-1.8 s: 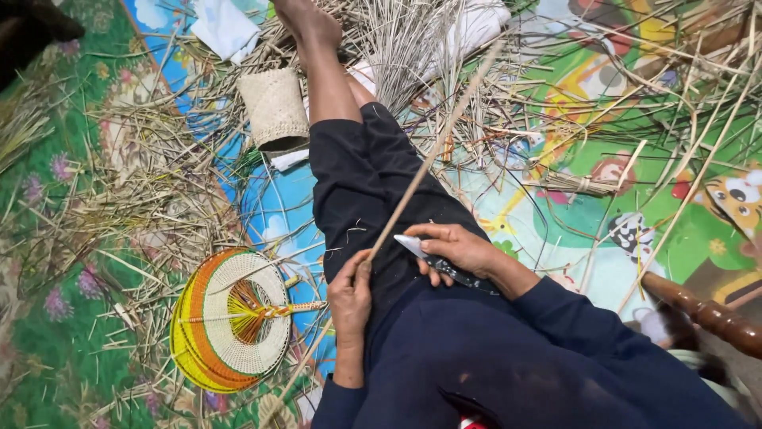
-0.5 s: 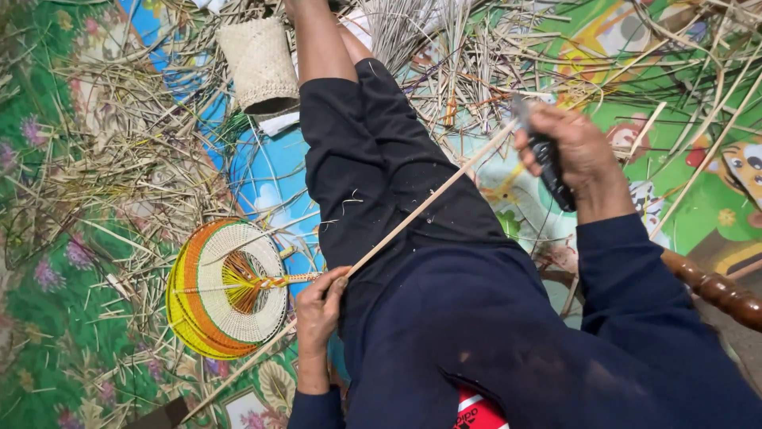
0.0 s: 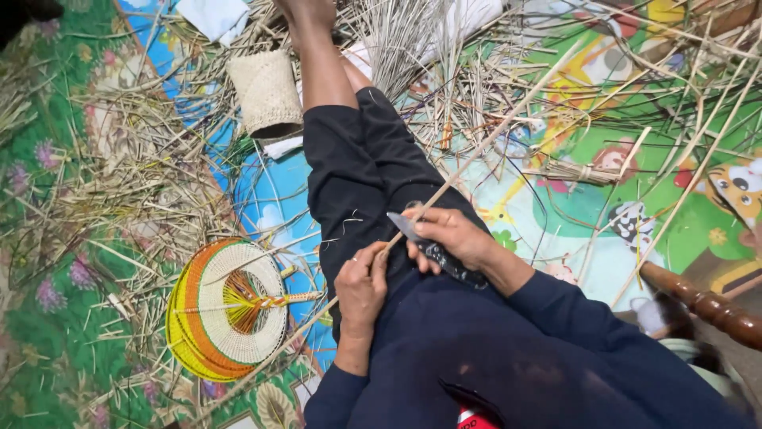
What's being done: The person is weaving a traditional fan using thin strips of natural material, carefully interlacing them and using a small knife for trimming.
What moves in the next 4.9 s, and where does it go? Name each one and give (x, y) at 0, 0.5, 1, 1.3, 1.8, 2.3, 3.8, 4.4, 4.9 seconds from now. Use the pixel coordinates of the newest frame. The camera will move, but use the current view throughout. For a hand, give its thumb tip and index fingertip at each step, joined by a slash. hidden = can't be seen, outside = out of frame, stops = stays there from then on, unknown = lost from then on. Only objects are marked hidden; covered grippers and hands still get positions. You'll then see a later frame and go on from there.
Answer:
long thin bamboo strip: (391, 243) (361, 273) (334, 294) (332, 292) (364, 264) (368, 261) (407, 227) (352, 268) (395, 235)
small knife with black patterned handle: (436, 251) (491, 204) (502, 187) (507, 194) (547, 202) (518, 200) (546, 193) (549, 202) (556, 205)
left hand: (385, 253)/(388, 246) (356, 279)/(360, 275) (342, 294)/(346, 286) (449, 207)/(451, 191) (475, 179)/(487, 158) (503, 174)/(524, 149) (554, 166)/(552, 154) (514, 163)/(536, 146) (539, 177)/(544, 171)
right hand: (419, 226)/(404, 213) (479, 175)/(478, 181) (497, 157)/(490, 154) (501, 165)/(490, 154) (552, 170)/(548, 137) (523, 180)/(523, 140) (555, 173)/(554, 143) (551, 181)/(550, 131) (555, 187)/(546, 148)

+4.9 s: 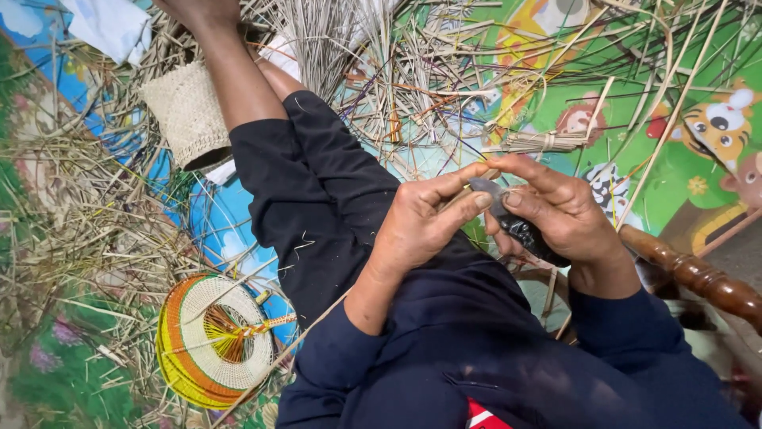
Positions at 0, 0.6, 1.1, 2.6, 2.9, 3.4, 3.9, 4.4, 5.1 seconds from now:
long thin bamboo strip: (336, 303) (336, 274) (336, 298) (344, 282) (347, 277) (325, 270) (344, 244) (361, 242) (413, 212)
small knife with black patterned handle: (517, 223) (485, 241) (461, 250) (483, 238) (486, 236) (490, 174) (415, 302) stops
left hand: (489, 205)/(494, 196) (489, 193)/(487, 173) (473, 193)/(483, 163) (480, 185)/(483, 157) (490, 182)/(484, 159) (402, 184)/(401, 148) (320, 277)/(322, 267) (286, 291)/(278, 288) (308, 285)/(303, 285)
right hand: (514, 202)/(495, 160) (519, 194)/(500, 165) (499, 191)/(491, 139) (502, 188)/(494, 142) (504, 187)/(497, 145) (504, 178)/(502, 145) (478, 208)/(472, 181) (556, 124)/(550, 121) (383, 227)/(382, 220)

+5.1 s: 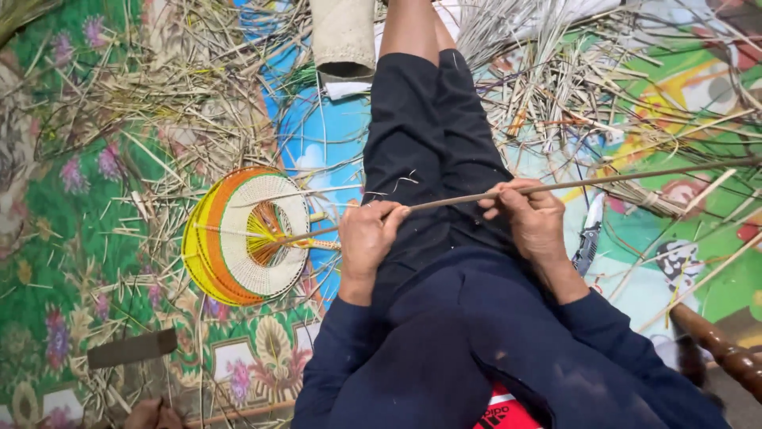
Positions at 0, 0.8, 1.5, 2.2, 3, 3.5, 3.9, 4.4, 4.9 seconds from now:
long thin bamboo strip: (548, 187) (532, 180) (533, 132) (517, 182) (555, 261) (559, 284) (554, 274) stops
left hand: (411, 212)/(402, 212) (324, 187)/(319, 168) (346, 190)/(357, 182) (351, 193)/(365, 188) (381, 201)/(394, 200) (370, 218)/(385, 219) (364, 196)/(377, 194) (345, 190)/(375, 195) (338, 209)/(369, 210)
right hand: (504, 192)/(506, 186) (559, 176)/(558, 175) (498, 250)/(505, 236) (494, 258)/(492, 253) (472, 222)/(471, 219) (460, 236)/(458, 233) (447, 229)/(445, 232) (439, 221)/(442, 229) (431, 223)/(432, 233)

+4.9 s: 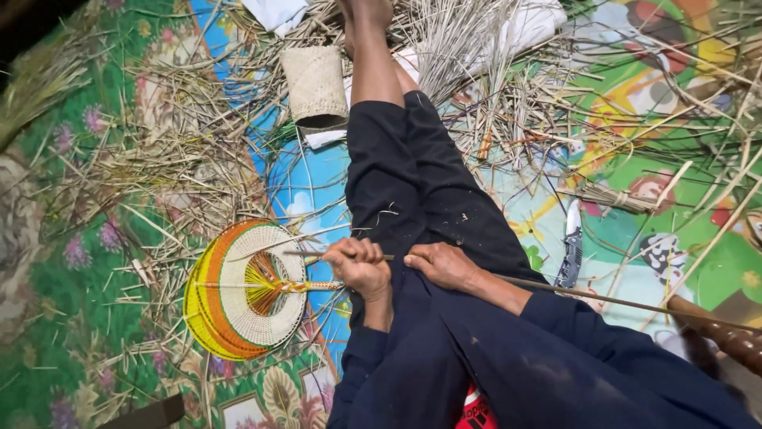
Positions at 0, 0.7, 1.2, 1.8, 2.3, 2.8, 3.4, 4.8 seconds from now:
long thin bamboo strip: (524, 282) (400, 264) (376, 267) (296, 265) (301, 225) (296, 259) (369, 272) (217, 328)
left hand: (319, 255)/(348, 253) (184, 385)/(234, 365) unknown
right hand: (408, 258)/(411, 268) (412, 263)/(418, 270) (409, 257)/(416, 267) (414, 255)/(420, 265) stops

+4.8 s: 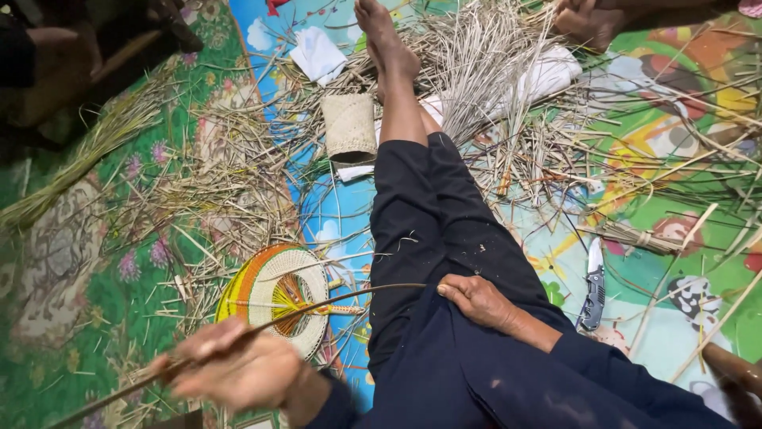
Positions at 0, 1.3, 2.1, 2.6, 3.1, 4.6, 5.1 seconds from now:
long thin bamboo strip: (256, 330) (342, 284) (431, 302) (526, 306) (519, 303) (371, 303) (294, 333)
left hand: (175, 389)/(157, 361) (338, 285)/(341, 283) (415, 301)/(416, 296) (418, 272)/(413, 266) (361, 265)/(383, 255) unknown
right hand: (442, 291)/(443, 297) (499, 293)/(488, 281) (475, 272)/(474, 269) (452, 292)/(451, 288) (443, 283)/(445, 289) (435, 287)/(435, 294) (437, 284)/(440, 294)

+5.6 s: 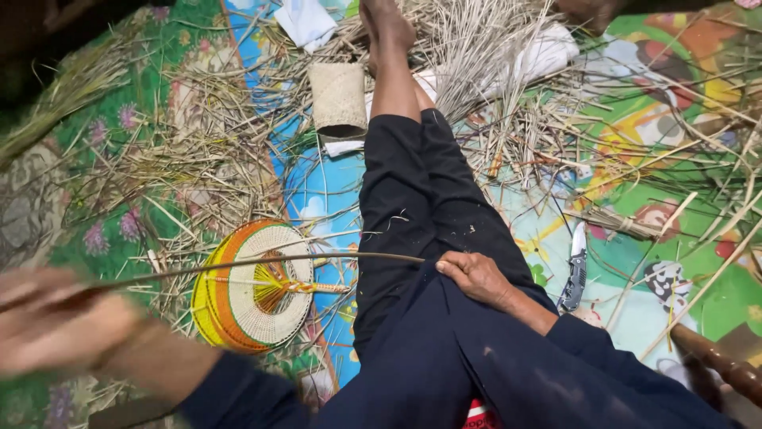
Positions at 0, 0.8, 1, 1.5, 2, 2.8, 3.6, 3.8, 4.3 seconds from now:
long thin bamboo strip: (190, 271) (235, 267) (253, 308) (224, 342) (245, 261) (492, 244) (465, 235) (468, 233) (477, 235)
right hand: (442, 263)/(443, 272) (429, 268)/(429, 277) (428, 267)/(428, 276) (443, 266)/(443, 271) (508, 195)/(487, 179) (744, 200)/(750, 195) unknown

